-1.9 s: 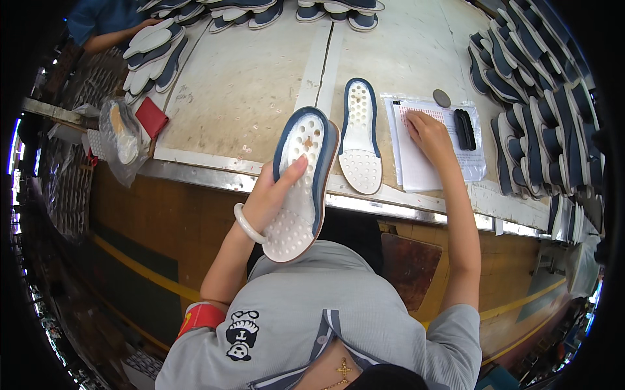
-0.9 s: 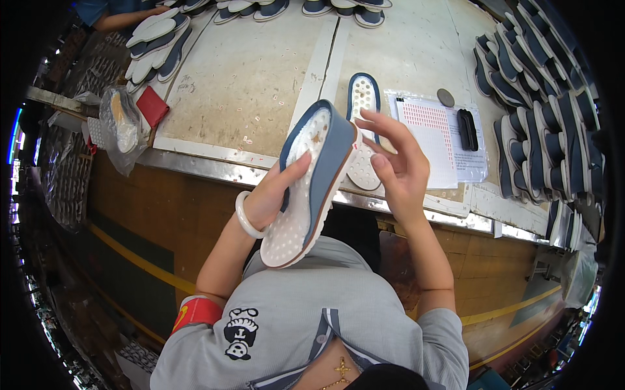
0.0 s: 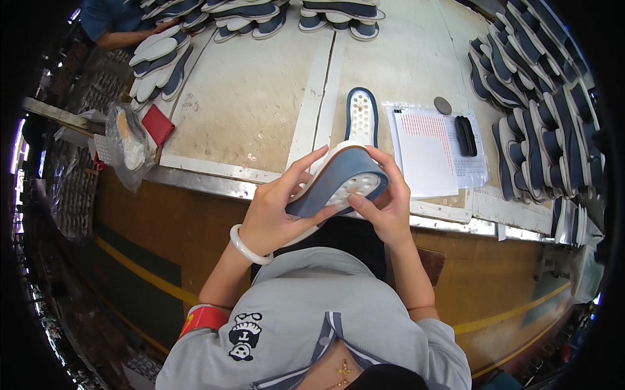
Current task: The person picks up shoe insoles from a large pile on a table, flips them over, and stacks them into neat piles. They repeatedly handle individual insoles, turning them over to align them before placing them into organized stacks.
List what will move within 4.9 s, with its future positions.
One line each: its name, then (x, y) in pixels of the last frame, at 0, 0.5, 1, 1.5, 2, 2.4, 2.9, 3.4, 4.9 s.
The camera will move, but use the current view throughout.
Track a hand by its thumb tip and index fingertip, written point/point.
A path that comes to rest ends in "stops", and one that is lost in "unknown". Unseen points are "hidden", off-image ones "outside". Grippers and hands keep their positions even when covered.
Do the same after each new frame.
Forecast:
blue and white wedge sole: (332, 185) (338, 179) (340, 181) (337, 183) (336, 173) (338, 174) (334, 174) (339, 174) (268, 125)
blue and white wedge sole: (361, 122) (361, 122) (361, 122) (361, 122) (361, 122) (361, 122) (361, 122) (361, 122) (317, 162)
left hand: (332, 213)/(322, 151) (314, 199)/(311, 182) (314, 201)/(312, 182) (314, 200)/(311, 184) (304, 197)/(302, 183) (299, 204)/(297, 188) (306, 197)/(303, 182) (300, 200)/(299, 183) (306, 159)/(301, 142)
right hand: (348, 197)/(365, 147) (372, 173)/(385, 137) (370, 173)/(383, 140) (367, 172)/(379, 139) (363, 172)/(381, 122) (372, 176)/(378, 124) (364, 165)/(372, 129) (369, 177)/(378, 127) (345, 174)/(355, 134)

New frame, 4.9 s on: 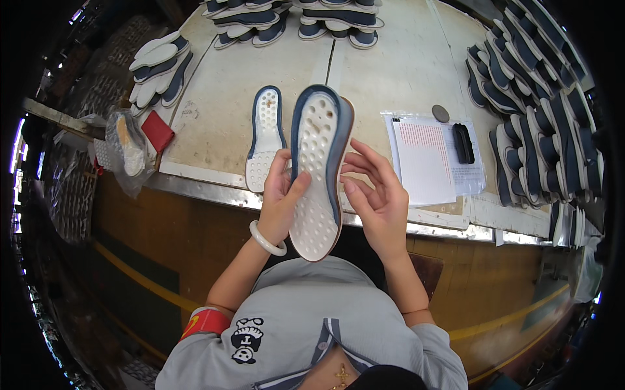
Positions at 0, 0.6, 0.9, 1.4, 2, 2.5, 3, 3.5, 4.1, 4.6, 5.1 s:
blue and white wedge sole: (266, 136) (266, 136) (266, 136) (266, 136) (266, 136) (266, 136) (262, 183) (233, 136) (159, 89) (161, 87) (149, 86)
blue and white wedge sole: (318, 174) (326, 198) (325, 207) (312, 220) (295, 187) (262, 121) (265, 128) (204, 119) (141, 81) stops
left hand: (306, 169)/(301, 152) (308, 202)/(302, 179) (296, 219)/(296, 185) (281, 231)/(288, 198) (272, 193)/(273, 159) (244, 114)/(253, 111) (267, 133)/(262, 119) (208, 119)/(204, 115) (144, 72)/(135, 105) (137, 75)/(136, 98) (152, 78)/(138, 95)
right hand: (345, 184)/(355, 145) (372, 169)/(375, 130) (368, 187)/(367, 156) (370, 203)/(364, 185) (341, 212)/(340, 151) (278, 164)/(262, 151) (273, 160)/(289, 132) (278, 164)/(276, 142) (282, 156)/(279, 149) stops

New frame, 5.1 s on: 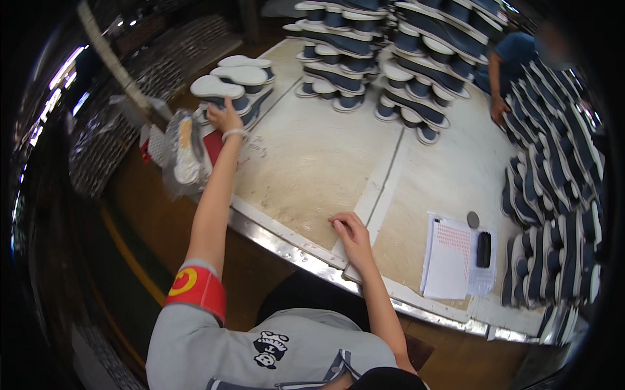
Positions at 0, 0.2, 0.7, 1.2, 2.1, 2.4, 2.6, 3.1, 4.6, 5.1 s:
blue and white wedge sole: hidden hidden hidden hidden hidden hidden hidden (580, 295) (573, 287) (568, 335)
blue and white wedge sole: hidden hidden hidden hidden hidden hidden hidden (589, 294) (589, 281) hidden
left hand: (230, 96)/(209, 104) (300, 160)/(287, 137) (332, 210)/(328, 181) (331, 207)/(327, 182) (282, 277)/(285, 285) (282, 249)/(287, 259) (279, 245)/(286, 257) (271, 255)/(283, 266) (356, 238)/(370, 216) (363, 241)/(373, 218)
right hand: (335, 223)/(332, 221) (333, 224)/(331, 220) (350, 233)/(344, 233) (372, 282)/(370, 281) (322, 299)/(324, 296) (324, 280)/(326, 278) (324, 276)/(326, 274) (319, 279)/(322, 273) unknown

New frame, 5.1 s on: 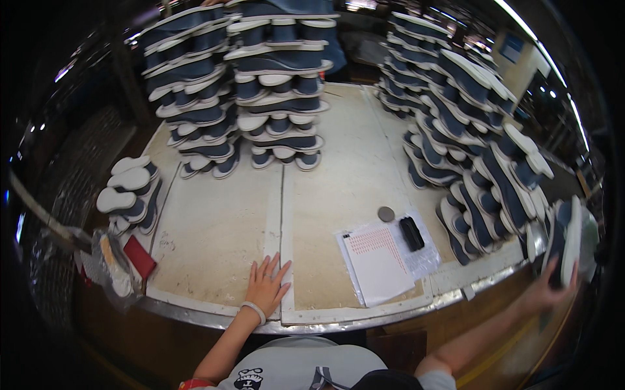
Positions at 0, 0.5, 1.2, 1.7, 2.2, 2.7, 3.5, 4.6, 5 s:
blue and white wedge sole: (555, 242) (291, 259) (290, 267) (264, 263) (268, 270) (284, 276) (282, 277) (287, 306) (282, 310)
blue and white wedge sole: (570, 242) (316, 258) (288, 303) (307, 252) (313, 245) stops
left hand: (288, 286)/(287, 262) (280, 262)/(300, 251) (276, 279)/(295, 287) (249, 258)/(269, 256) (251, 262)/(276, 263) (221, 250)/(281, 264) (275, 269)/(277, 256) (290, 304)/(289, 280) (293, 311)/(289, 285)
right hand: (560, 254)/(574, 260) (319, 304)/(341, 271) (317, 298)/(293, 270) (314, 246)/(310, 257) (323, 250)/(336, 231) (321, 277)/(319, 267) (311, 287)/(306, 273) (311, 272)/(307, 259) (315, 283)/(310, 269)

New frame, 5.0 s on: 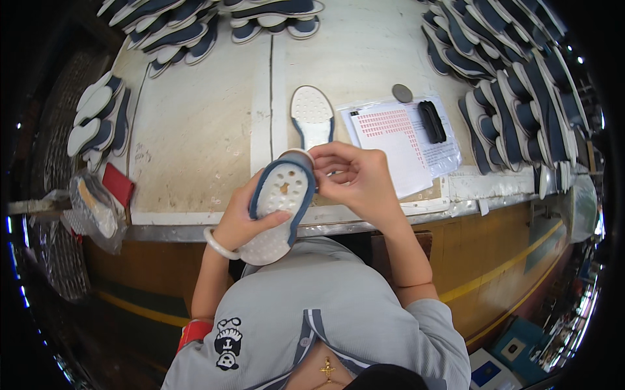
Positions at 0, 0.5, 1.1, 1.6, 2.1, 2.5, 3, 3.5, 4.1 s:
blue and white wedge sole: (278, 208) (288, 203) (293, 199) (291, 200) (288, 193) (281, 186) (289, 186) (278, 182) (278, 186)
left hand: (290, 216)/(284, 178) (298, 204)/(295, 180) (300, 194)/(301, 179) (300, 194)/(301, 178) (296, 180)/(298, 170) (281, 157)/(289, 149) (285, 159)/(296, 152) (286, 155)/(298, 144) (276, 167)/(286, 152)
right hand: (317, 176)/(310, 157) (370, 150)/(367, 132) (385, 134)/(380, 125) (386, 135)/(381, 124) (390, 135)/(385, 124) (371, 124)/(372, 115) (327, 135)/(325, 122) (323, 141)/(314, 125) (323, 117)/(289, 117)

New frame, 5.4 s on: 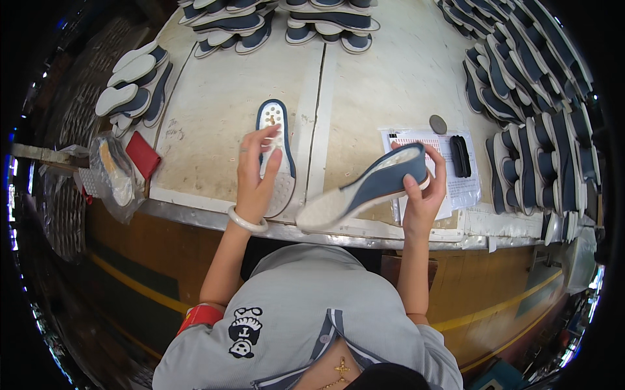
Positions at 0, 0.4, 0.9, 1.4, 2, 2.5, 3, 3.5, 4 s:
blue and white wedge sole: (363, 189) (349, 182) (328, 168) (321, 174) (323, 178) (331, 177) (329, 178) (329, 182) (329, 203)
left hand: (287, 154)/(281, 131) (342, 177)/(348, 161) (321, 165)/(321, 146) (305, 165)/(318, 158) (315, 169)/(324, 156) (322, 165)/(328, 155) (319, 170)/(323, 155) (325, 198)/(316, 156) (312, 224)/(309, 179)
right hand: (401, 174)/(419, 145) (393, 140)/(391, 119) (349, 182)/(348, 153) (420, 167)/(425, 153) (422, 160)/(424, 154) (363, 181)/(365, 173) (349, 201)/(349, 185) (337, 196)/(351, 144) (370, 180)/(370, 148)

